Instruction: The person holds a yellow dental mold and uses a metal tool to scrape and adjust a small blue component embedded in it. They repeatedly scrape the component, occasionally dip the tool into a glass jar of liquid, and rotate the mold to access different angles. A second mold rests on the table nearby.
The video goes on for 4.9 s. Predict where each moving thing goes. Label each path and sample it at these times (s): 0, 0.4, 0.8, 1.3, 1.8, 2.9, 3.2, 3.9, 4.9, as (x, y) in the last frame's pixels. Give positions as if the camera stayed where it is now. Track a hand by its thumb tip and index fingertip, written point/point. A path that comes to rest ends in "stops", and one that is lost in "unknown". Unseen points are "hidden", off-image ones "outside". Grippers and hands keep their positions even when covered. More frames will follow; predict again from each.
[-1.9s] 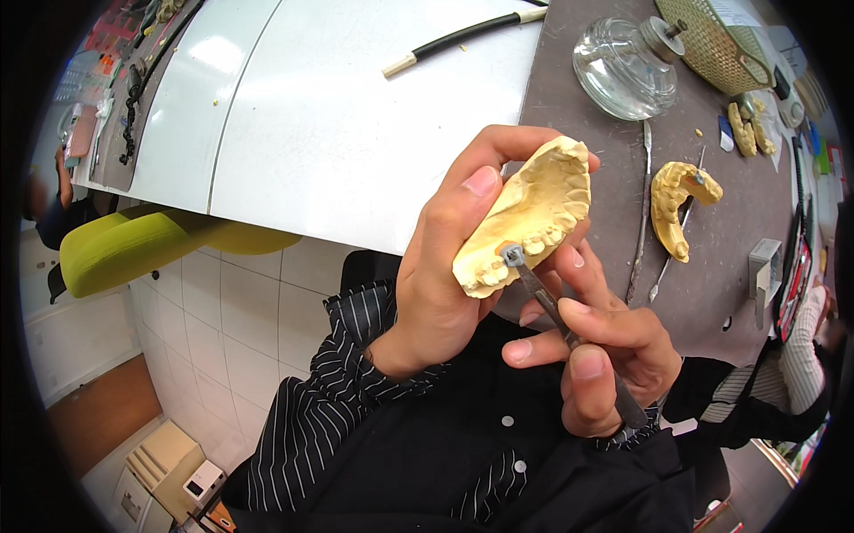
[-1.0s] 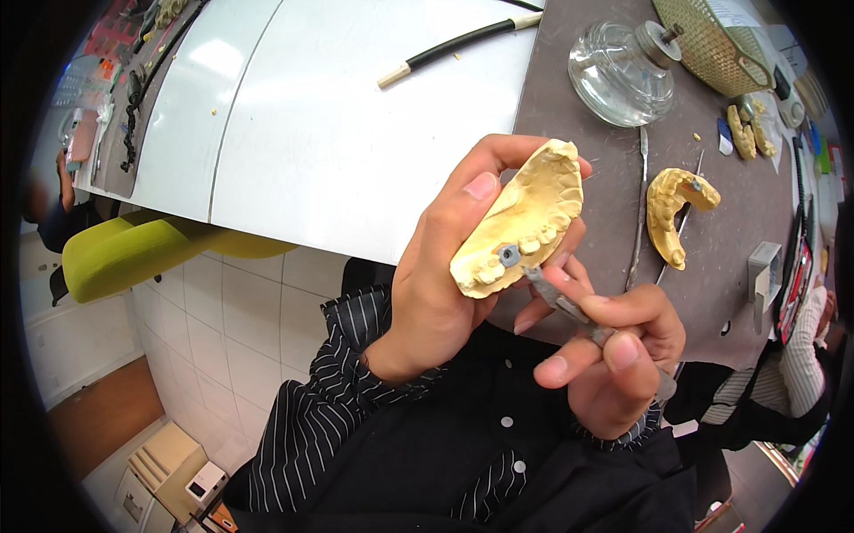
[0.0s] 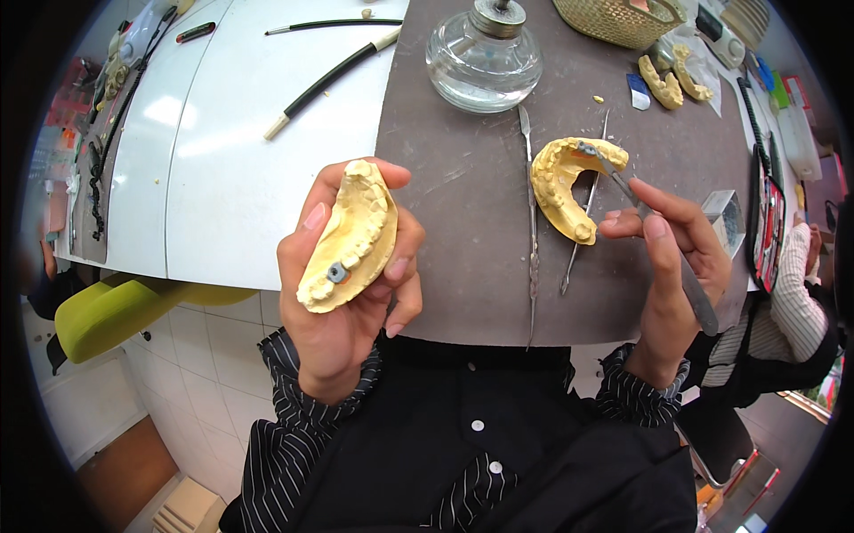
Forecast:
yellow dental mold with blue component: (351, 237) (355, 242) (354, 242) (356, 238) (354, 239) (426, 272) (439, 267) (431, 262) (430, 262)
metal scalpel: (654, 229) (672, 289) (743, 279) (729, 256) (697, 278) (591, 386) (529, 363) (507, 362) (502, 364)
small cardboard box of blue wax: (723, 219) (723, 219) (718, 217) (708, 206) (637, 209) stops
left hand: (311, 196)/(394, 172) (313, 199)/(395, 171) (306, 209)/(387, 171) (305, 216)/(387, 177) (305, 209)/(385, 167) (373, 226)/(452, 205) (380, 214)/(461, 196) (365, 218)/(452, 190) (366, 221)/(448, 191)
right hand: (659, 220)/(645, 186) (682, 292)/(659, 251) (754, 249)/(754, 221) (740, 230)/(734, 199) (703, 262)/(686, 216) (591, 389)/(583, 373) (541, 354)/(518, 341) (530, 361)/(504, 343) (521, 359)/(493, 341)

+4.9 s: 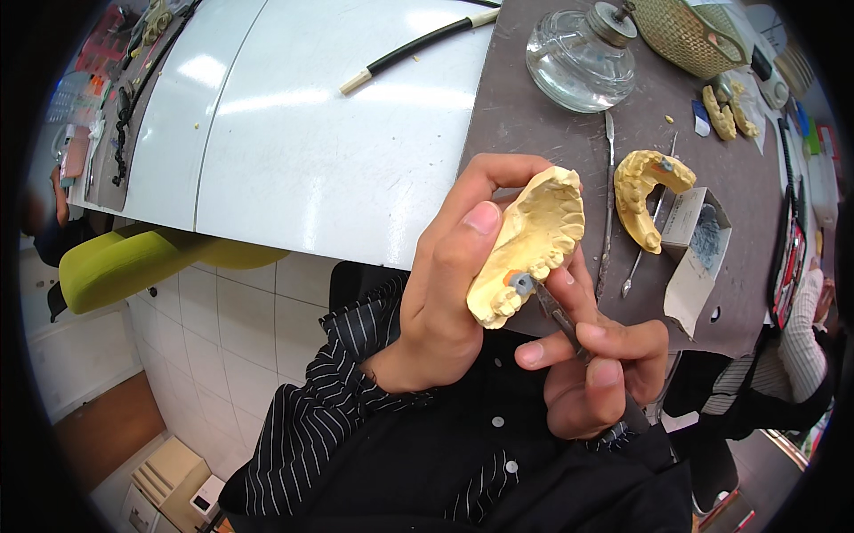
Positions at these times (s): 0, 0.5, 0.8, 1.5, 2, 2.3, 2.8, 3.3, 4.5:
metal scalpel: (588, 357) (583, 356) (579, 357) (601, 344) (596, 352) (594, 356) (590, 358) (590, 353) (592, 347)
right hand: (600, 354)/(591, 333) (595, 351)/(587, 330) (591, 356)/(576, 331) (626, 341)/(598, 323) (621, 365)/(593, 330) (604, 348)/(592, 329) (614, 359)/(592, 330) (607, 345)/(591, 327) (619, 349)/(593, 322)

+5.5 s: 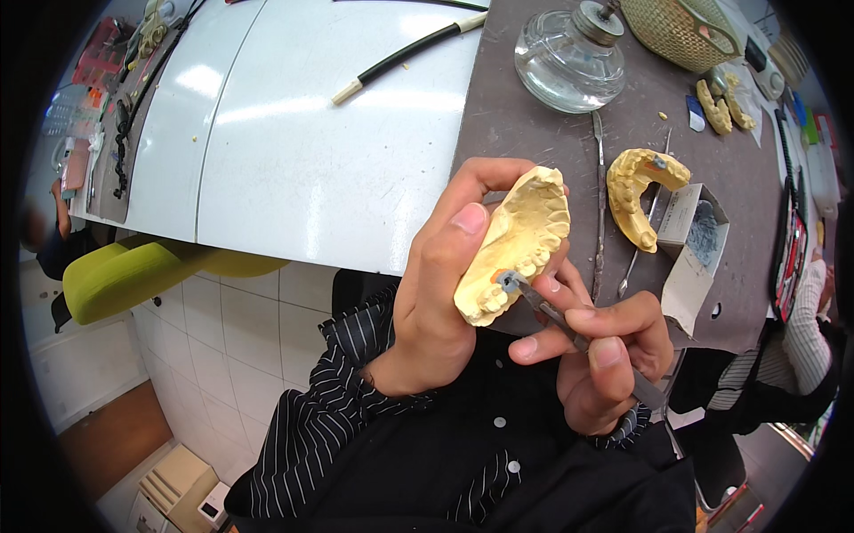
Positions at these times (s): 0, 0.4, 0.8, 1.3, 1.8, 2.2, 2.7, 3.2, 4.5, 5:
yellow dental mold with blue component: (516, 247) (515, 248) (506, 245) (502, 235) (583, 253) (713, 248) (743, 243) (754, 276) (587, 230) (539, 203)
metal scalpel: (584, 344) (584, 348) (602, 351) (605, 343) (665, 353) (738, 361) (747, 324) (738, 339) (754, 341) (709, 331)
right hand: (608, 347)/(588, 326) (605, 348)/(580, 329) (634, 350)/(605, 322) (625, 334)/(598, 314) (684, 339)/(655, 329) (761, 352)/(736, 332) (738, 301)/(739, 284) (731, 323)/(743, 305) (764, 351)/(764, 298) (721, 338)/(712, 286)

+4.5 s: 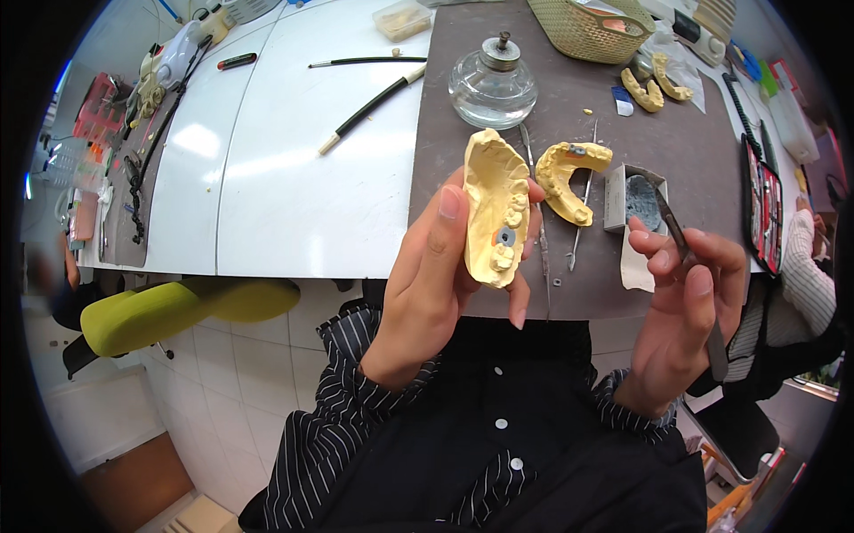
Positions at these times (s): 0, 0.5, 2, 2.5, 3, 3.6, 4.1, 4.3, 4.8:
yellow dental mold with blue component: (496, 208) (470, 200) (507, 266) (508, 258) (514, 259) (497, 233) (486, 230) (485, 228) (492, 222)
metal scalpel: (693, 269) (635, 268) (633, 286) (631, 277) (605, 311) (605, 303) (601, 315) stops
left hand: (436, 172)/(530, 191) (425, 168)/(513, 197) (532, 305)/(487, 220) (532, 300)/(495, 215) (541, 291)/(493, 223) (533, 282)/(484, 180) (524, 263)/(483, 168) (511, 263)/(487, 168) (506, 247)/(484, 157)
right hand: (704, 274)/(692, 230) (648, 270)/(629, 231) (662, 308)/(648, 255) (658, 294)/(643, 249) (617, 340)/(617, 296) (628, 308)/(623, 279) (603, 317)/(621, 289) (603, 317)/(619, 289) (594, 318)/(610, 292)

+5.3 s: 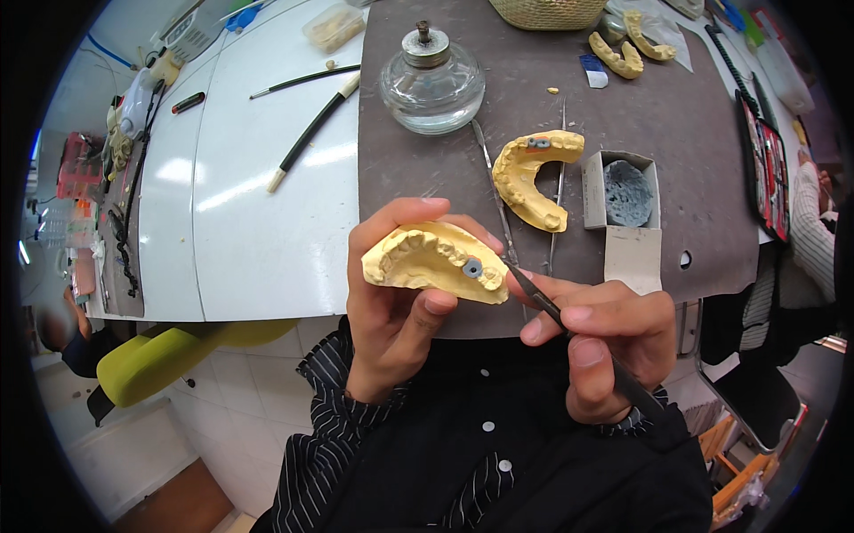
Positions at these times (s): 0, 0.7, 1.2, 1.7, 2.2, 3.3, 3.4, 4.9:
yellow dental mold with blue component: (436, 260) (438, 270) (439, 270) (450, 279) (452, 279) (388, 226) (388, 226) (415, 238)
metal scalpel: (579, 337) (587, 340) (583, 343) (582, 340) (579, 338) (528, 298) (526, 298) (486, 320)
left hand: (458, 311)/(430, 196) (478, 309)/(428, 193) (471, 317)/(431, 196) (470, 349)/(428, 210) (453, 334)/(422, 191) (355, 199)/(436, 186) (354, 198)/(434, 187) (366, 199)/(437, 187)
right hand: (589, 348)/(585, 307) (582, 341)/(599, 310) (585, 343)/(598, 309) (585, 333)/(587, 306) (576, 330)/(579, 307) (540, 290)/(528, 266) (538, 291)/(526, 265) (493, 323)/(493, 302)

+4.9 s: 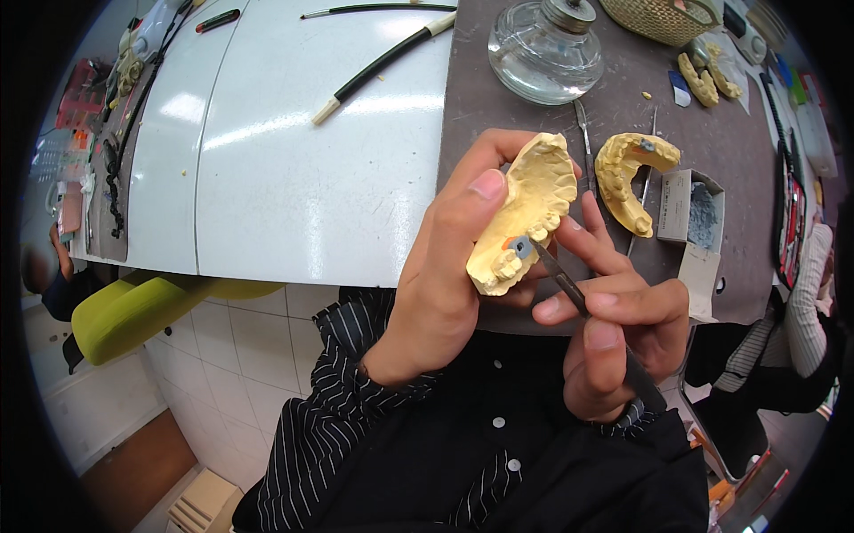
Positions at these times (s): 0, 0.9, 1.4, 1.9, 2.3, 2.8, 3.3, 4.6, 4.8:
yellow dental mold with blue component: (526, 213) (525, 214) (523, 212) (521, 215) (520, 214) (515, 215) (518, 217) (536, 229) (558, 241)
metal scalpel: (595, 320) (595, 318) (593, 313) (595, 316) (590, 324) (589, 318) (589, 318) (752, 318) (739, 334)
left hand: (492, 153)/(547, 161) (490, 153)/(548, 157) (485, 153)/(545, 157) (479, 156)/(546, 159) (481, 154)/(546, 159) (471, 164)/(551, 166) (480, 151)/(541, 159) (506, 176)/(543, 154) (542, 225)/(535, 153)
right hand: (605, 325)/(604, 302) (603, 316)/(598, 292) (600, 310)/(597, 291) (604, 319)/(599, 295) (593, 323)/(592, 300) (597, 314)/(592, 292) (600, 316)/(593, 296) (749, 296)/(746, 277) (722, 312)/(731, 292)

